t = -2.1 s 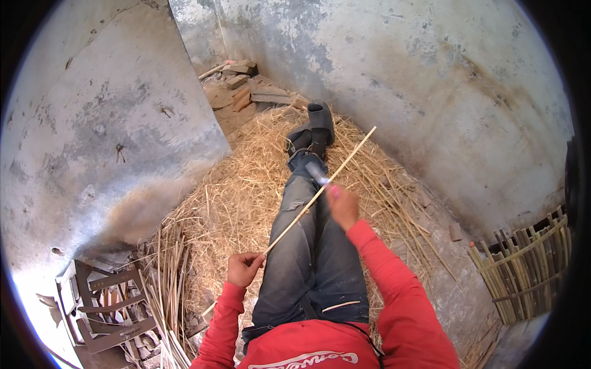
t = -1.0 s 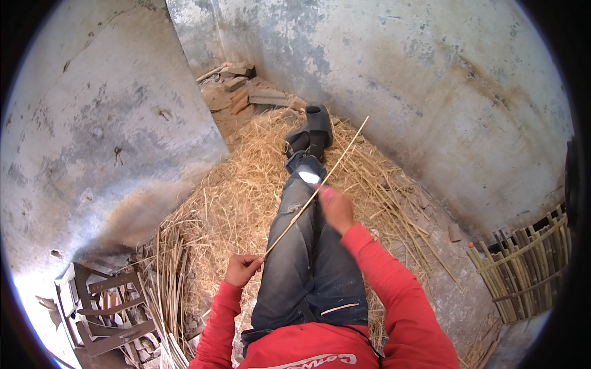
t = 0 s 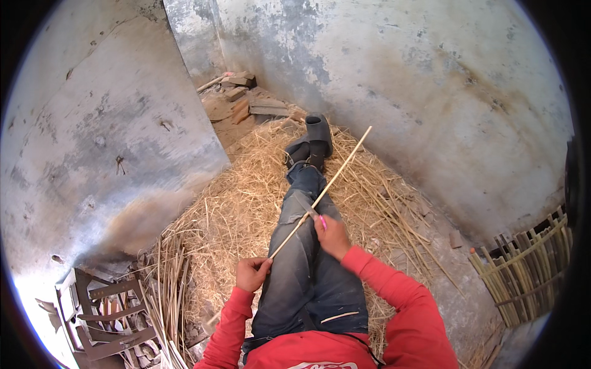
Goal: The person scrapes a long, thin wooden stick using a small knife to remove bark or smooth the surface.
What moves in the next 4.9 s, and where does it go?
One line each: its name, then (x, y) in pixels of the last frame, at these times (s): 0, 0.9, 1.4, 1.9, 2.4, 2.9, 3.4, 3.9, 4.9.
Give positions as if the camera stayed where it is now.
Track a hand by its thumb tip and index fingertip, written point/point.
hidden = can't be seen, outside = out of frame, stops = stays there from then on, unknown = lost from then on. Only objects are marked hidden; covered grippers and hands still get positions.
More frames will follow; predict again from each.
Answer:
long thin wooden stick: (295, 229) (307, 216) (311, 212) (300, 202) (304, 206) (304, 201) (306, 202) (307, 201) (302, 219)
small knife with pink handle: (317, 217) (324, 202) (323, 201) (357, 179) (343, 171) (329, 176) (316, 197) (338, 170) (312, 208)
left hand: (267, 262)/(268, 264) (272, 260)/(268, 256) (271, 258)/(268, 254) (269, 253)/(266, 251) (258, 262)/(255, 260) (261, 256)/(257, 253) (264, 256)/(260, 253) (260, 260)/(257, 257) (277, 261)/(280, 255)
right hand: (319, 215)/(323, 222) (316, 211)/(317, 215) (319, 208)/(321, 209) (341, 190)/(350, 193) (351, 175)/(355, 182) (340, 181)/(342, 188) (329, 191)/(332, 195) (330, 183)/(331, 191) (296, 227)/(300, 222)

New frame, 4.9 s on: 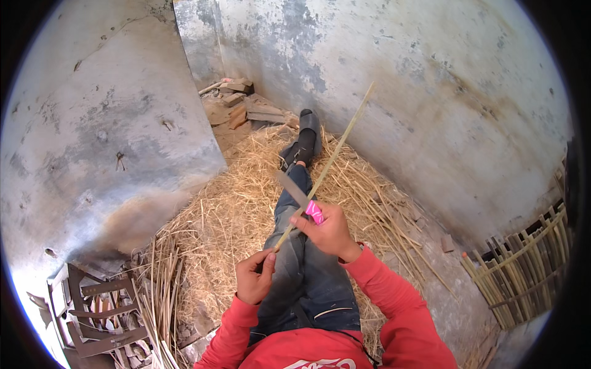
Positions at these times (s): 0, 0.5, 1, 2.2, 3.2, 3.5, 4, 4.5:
long thin wooden stick: (297, 216) (292, 212) (297, 206) (291, 206) (294, 203) (285, 210) (289, 211) (291, 210)
small knife with pink handle: (307, 204) (372, 142) (332, 172) (357, 146) (319, 180) (331, 165) (339, 163) (353, 151)
left hand: (273, 256)/(275, 251) (255, 261)/(256, 257) (258, 259)/(257, 253) (252, 258)/(248, 252) (274, 233)/(268, 229) (264, 241)/(258, 238) stops
right hand: (293, 221)/(296, 217) (350, 149)/(348, 155) (314, 186)/(318, 185) (357, 151)/(364, 163) (307, 198)/(315, 206) (332, 171)/(335, 183) (324, 177)/(332, 187) (335, 162)/(340, 176)

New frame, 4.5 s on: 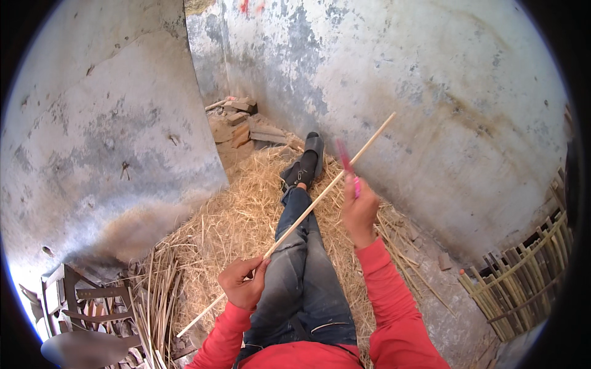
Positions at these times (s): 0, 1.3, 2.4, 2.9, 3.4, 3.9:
long thin wooden stick: (292, 228) (291, 216) (296, 224) (291, 222) (282, 212) (285, 221)
small knife with pink handle: (351, 173) (339, 168) (369, 151) (358, 153) (301, 212) (352, 159)
left hand: (266, 261)/(260, 257) (259, 266)/(253, 261) (255, 272)/(250, 270) (251, 263)/(245, 262) (252, 256)/(246, 254) (250, 255)/(246, 253)
right hand: (335, 184)/(339, 197) (327, 179)/(332, 190) (354, 156)/(351, 164) (350, 162)/(352, 171) (312, 202)/(319, 212) (335, 176)/(342, 187)

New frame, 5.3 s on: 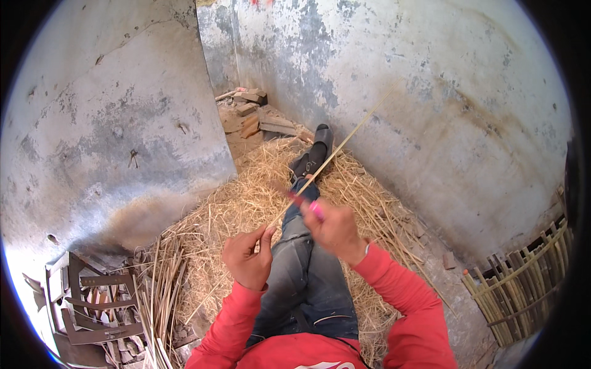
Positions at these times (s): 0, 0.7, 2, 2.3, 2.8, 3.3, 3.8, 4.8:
long thin wooden stick: (284, 213) (287, 216) (294, 212) (300, 212) (301, 212) (301, 217) (283, 243) (278, 239)
small knife with pink handle: (307, 204) (320, 189) (293, 221) (317, 194) (379, 151) (406, 141) (363, 161) (320, 189)
left hand: (270, 232)/(264, 227) (273, 234)/(266, 230) (278, 232)/(275, 233) (280, 237)/(278, 237) (264, 254)/(264, 253) (260, 262)/(258, 260) (274, 255)/(274, 250) (270, 254)/(271, 257)
right hand: (318, 193)/(326, 202) (307, 202)/(322, 212) (293, 226)/(306, 231) (305, 199)/(314, 202) (353, 156)/(352, 166) (385, 141)/(384, 149) (357, 165)/(355, 179) (315, 196)/(326, 205)

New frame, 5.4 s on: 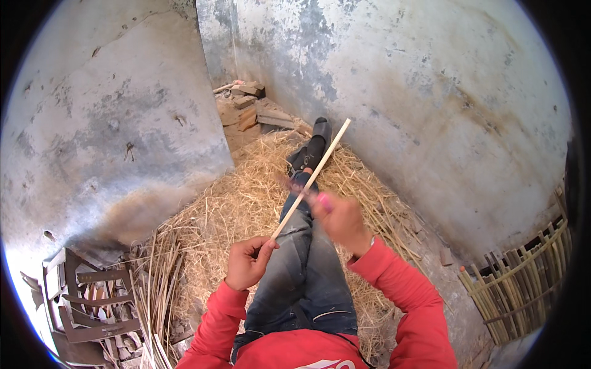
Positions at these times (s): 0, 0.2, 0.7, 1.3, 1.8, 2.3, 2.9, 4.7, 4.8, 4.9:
long thin wooden stick: (278, 231) (277, 227) (281, 229) (288, 224) (299, 223) (295, 222) (302, 200) (285, 204) stops
small knife with pink handle: (314, 196) (315, 191) (314, 196) (304, 205) (331, 178) (346, 167) (368, 147) (383, 136) (366, 146) (328, 175)
left hand: (272, 243)/(276, 247) (273, 239)/(279, 244) (276, 241)/(281, 248) (284, 234)/(290, 237) (291, 234)/(291, 226) (283, 240)/(283, 227) (255, 250)/(260, 253) (230, 250)/(230, 244) (231, 248)/(232, 243) (232, 246)/(234, 240)
right hand: (314, 198)/(324, 207) (316, 196)/(325, 208) (307, 207)/(321, 214) (302, 210)/(310, 218) (313, 192)/(318, 202) (323, 178)/(319, 185) (367, 150)/(364, 162) (372, 144)/(370, 160) (362, 148)/(361, 164) (338, 166)/(344, 178)

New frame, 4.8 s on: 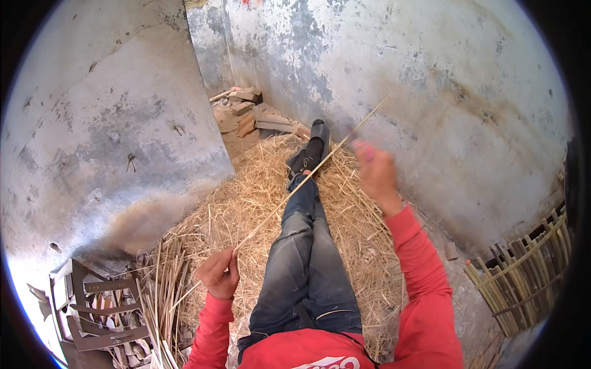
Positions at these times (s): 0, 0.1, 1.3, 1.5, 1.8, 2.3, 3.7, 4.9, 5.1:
small knife with pink handle: (359, 145) (323, 176) (338, 161) (371, 133) (374, 128) (352, 145) (303, 191) (392, 114) (379, 121)
left hand: (233, 251)/(233, 246) (234, 249)/(235, 244) (235, 252)/(234, 249) (238, 251)/(237, 249) (242, 250)/(240, 247) (236, 248)/(234, 246) (248, 238)/(246, 237) (240, 268)/(243, 268) (232, 268)/(233, 267)
right hand: (355, 147)/(356, 163) (331, 166)/(340, 177) (339, 160)/(346, 174) (374, 131)/(373, 150) (371, 128)/(369, 144) (351, 145)/(355, 162) (303, 196)/(313, 205) (381, 113)/(378, 131) (380, 120)/(381, 137)

